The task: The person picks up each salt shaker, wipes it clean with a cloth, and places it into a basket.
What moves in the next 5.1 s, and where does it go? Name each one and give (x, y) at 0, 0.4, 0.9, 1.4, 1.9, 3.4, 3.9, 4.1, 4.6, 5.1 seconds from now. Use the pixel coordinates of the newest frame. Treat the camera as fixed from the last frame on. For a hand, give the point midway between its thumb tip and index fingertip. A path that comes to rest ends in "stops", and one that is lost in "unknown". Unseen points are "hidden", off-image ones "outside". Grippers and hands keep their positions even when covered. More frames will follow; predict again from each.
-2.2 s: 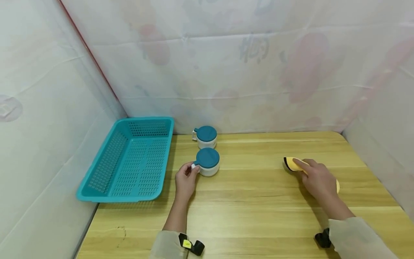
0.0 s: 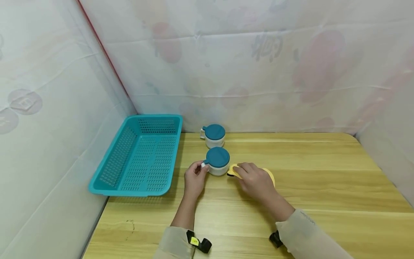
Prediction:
yellow cloth with black trim: (251, 176) (246, 176) (236, 180) (241, 179) (245, 179) (242, 178) (239, 182) (242, 179) (247, 179) (242, 179)
left hand: (213, 165) (214, 165) (217, 167) (217, 167) (217, 167) (218, 169) stops
right hand: (242, 173) (236, 175) (226, 179) (231, 179) (239, 175) (239, 175) (237, 177) (239, 175) (247, 160) (245, 159)

